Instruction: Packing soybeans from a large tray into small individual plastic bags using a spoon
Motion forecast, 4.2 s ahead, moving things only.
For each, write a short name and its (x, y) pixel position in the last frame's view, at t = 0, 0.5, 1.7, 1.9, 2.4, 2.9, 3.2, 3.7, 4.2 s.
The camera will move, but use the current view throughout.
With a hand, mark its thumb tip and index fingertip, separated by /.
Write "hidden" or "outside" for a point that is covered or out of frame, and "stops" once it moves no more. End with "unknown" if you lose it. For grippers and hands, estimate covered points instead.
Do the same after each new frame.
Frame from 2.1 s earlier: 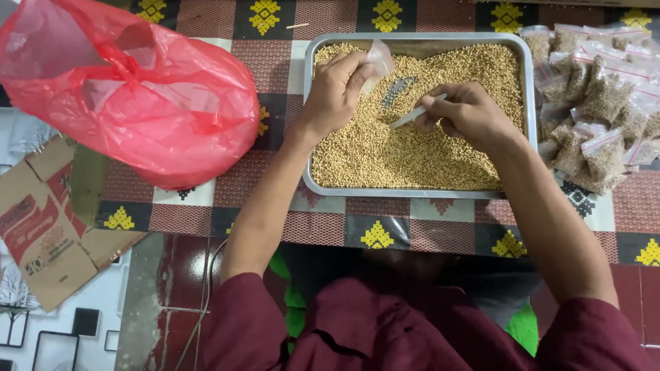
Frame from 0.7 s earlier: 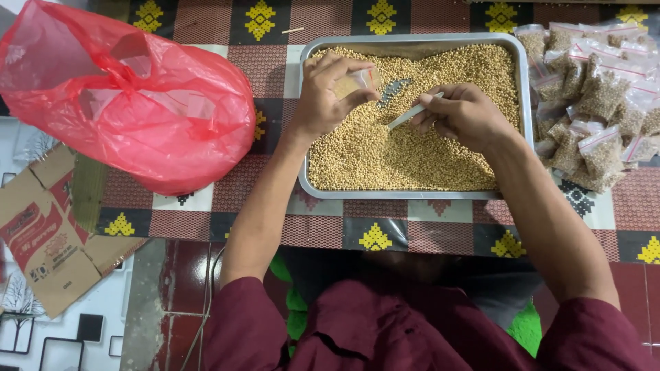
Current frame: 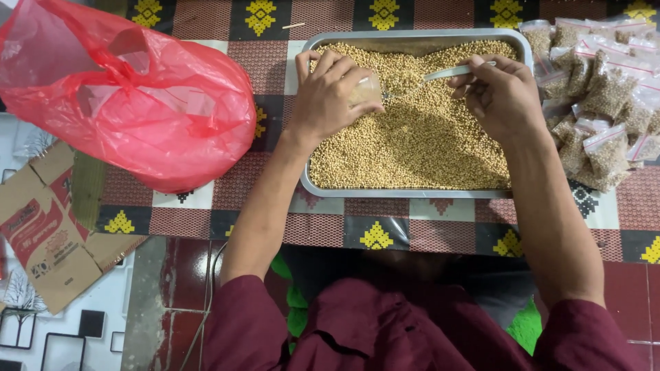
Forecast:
white plastic spoon: (441, 74) (419, 86) (395, 78) (419, 59) (438, 105) (440, 99) (457, 63) (397, 70) (396, 61)
small clear zip bag: (365, 91) (375, 98) (376, 90) (373, 88) (370, 72) (370, 85) (372, 91) (373, 93) (371, 86)
left hand: (386, 115)/(370, 74) (395, 122)/(379, 85) (394, 112)/(377, 73) (392, 108)/(373, 70) (384, 91)/(373, 61) (391, 110)/(373, 67) (393, 111)/(376, 74) (394, 111)/(373, 78) (391, 107)/(374, 66)
right hand: (479, 60)/(468, 67) (448, 68)/(438, 77) (398, 77)/(394, 70) (441, 53)/(441, 53) (462, 86)/(452, 95) (476, 75)/(464, 89) (507, 31)/(496, 46) (420, 45)/(414, 55) (400, 53)/(400, 49)

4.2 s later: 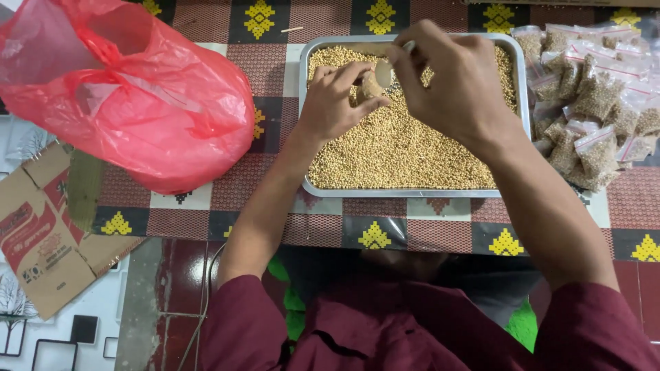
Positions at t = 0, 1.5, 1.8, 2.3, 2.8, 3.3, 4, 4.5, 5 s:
white plastic spoon: (396, 60) (420, 129) stops
small clear zip bag: (370, 87) (406, 64) (400, 75) (398, 77) (397, 78) (397, 81) (396, 82) (397, 75) (398, 85)
left hand: (389, 107)/(373, 67) (400, 70)/(397, 61) (395, 68)/(396, 68) (397, 71)/(398, 71) (394, 72)/(396, 73) (397, 79)/(399, 80) (397, 80)/(397, 71) (391, 71)/(394, 72) (398, 81)/(400, 82)
right hand: (400, 53)/(400, 49) (417, 59)/(422, 61) (416, 63)/(421, 64) (413, 69)/(414, 68) (410, 69)/(413, 68) (405, 73)/(412, 77) (410, 67)/(419, 73) (420, 60)/(414, 63) (407, 74)/(416, 77)

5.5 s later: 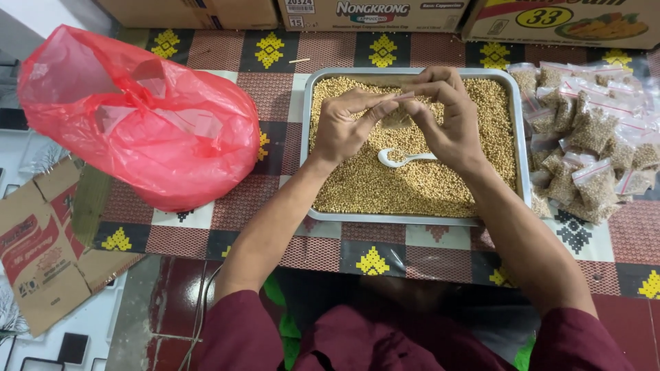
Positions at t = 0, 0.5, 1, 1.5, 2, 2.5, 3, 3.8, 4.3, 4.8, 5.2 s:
white plastic spoon: (417, 157) (417, 157) (417, 157) (417, 157) (418, 157) (423, 152) (438, 104) (383, 128) (398, 145) (395, 135) (418, 108)
small clear zip bag: (396, 111) (614, 92) outside hidden hidden hidden hidden hidden hidden hidden hidden
small clear zip bag: hidden hidden hidden hidden hidden (78, 93) (343, 89) (361, 97) (362, 107) (363, 110) (357, 106)
left hand: (387, 109)/(393, 105) (219, 129)/(209, 124) (199, 141)/(182, 120) (209, 127)/(194, 119) (163, 127)/(167, 123) (70, 113)/(64, 111) (340, 82)/(334, 77) (371, 101)/(370, 88) (375, 111)/(378, 93) (382, 126)/(376, 89) (376, 119)/(364, 86)
right hand: (407, 104)/(408, 103) (639, 81)/(632, 81) (640, 108)/(638, 107) (554, 102)/(554, 96) (436, 164)/(440, 149) (445, 160)/(447, 150) (470, 106)/(464, 102) (405, 119)/(402, 123) (407, 136)/(405, 136) (416, 107)/(408, 121) (457, 80)/(444, 91)

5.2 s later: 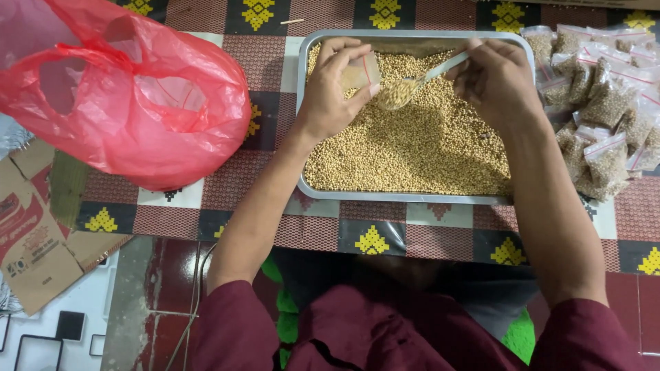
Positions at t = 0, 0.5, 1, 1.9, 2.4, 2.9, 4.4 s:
white plastic spoon: (427, 76) (440, 62) (397, 79) (459, 36) (409, 116) (445, 63) (422, 121)
small clear zip bag: (360, 73) (377, 91) (380, 95) (367, 72) (364, 71) (370, 84) (370, 76)
left hand: (381, 89)/(368, 50) (394, 114)/(382, 70) (402, 114)/(384, 73) (387, 81)/(369, 52) (379, 78)/(362, 48) (389, 103)/(369, 63) (363, 68)/(375, 39)
right hand: (473, 44)/(458, 56) (489, 33)/(476, 45) (422, 58)/(413, 65) outside/(506, 9) (423, 84)/(427, 104) (498, 26)/(485, 42) (435, 98)/(444, 110)

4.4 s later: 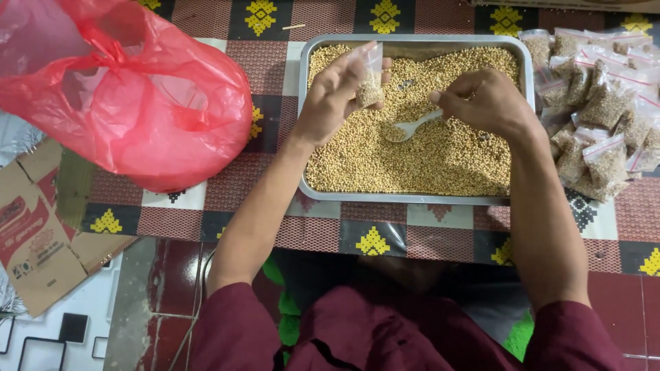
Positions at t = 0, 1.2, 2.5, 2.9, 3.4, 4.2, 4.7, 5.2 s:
white plastic spoon: (421, 122) (423, 119) (423, 119) (423, 119) (423, 119) (423, 119) (421, 121) (452, 115)
small clear zip bag: (369, 77) (416, 70) (420, 82) (516, 60) outside hidden hidden hidden
small clear zip bag: hidden hidden hidden hidden hidden hidden (113, 91) (250, 91)
left hand: (362, 70)/(374, 42) (413, 66)/(415, 62) (417, 72)/(419, 72) (308, 79)/(297, 49) (165, 109)/(157, 98) (178, 119)/(175, 117) (92, 107)/(90, 104) (259, 95)/(245, 83)
right hand: (434, 99)/(442, 111) (434, 63)/(437, 67) (435, 67)/(440, 75) (559, 46)/(549, 53) (659, 53)/outside (462, 111)/(458, 101) (441, 123)/(438, 109) (474, 117)/(467, 109)

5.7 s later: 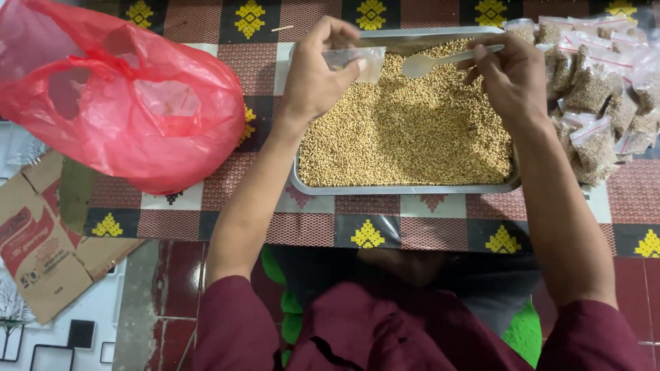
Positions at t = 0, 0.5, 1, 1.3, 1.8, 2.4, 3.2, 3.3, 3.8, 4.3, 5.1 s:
white plastic spoon: (448, 60) (428, 114) (430, 99) (443, 71) (432, 73) (424, 76) (422, 77) (422, 77) (403, 79) (382, 79) (397, 115)
small clear zip bag: (357, 64) (369, 78) (368, 82) (371, 89) (369, 96) (371, 105) (369, 99) (369, 99) (371, 99) (366, 90) (355, 74)
left hand: (363, 63)/(357, 41) (374, 68)/(369, 73) (367, 72)/(363, 79) (374, 78)/(366, 81) (391, 111)/(380, 76) (393, 125)/(384, 79) (390, 121)/(377, 79) (390, 120)/(376, 77) (393, 121)/(378, 67) (390, 105)/(374, 71) (375, 86)/(362, 56)
right hand: (480, 49)/(472, 47) (450, 95)/(442, 103) (469, 81)/(459, 85) (488, 52)/(477, 58) (474, 50)/(463, 60) (464, 54)/(454, 63) (460, 57)/(449, 65) (461, 58)/(450, 65) (436, 57)/(429, 64) (389, 72)/(387, 65) (422, 91)/(412, 101)

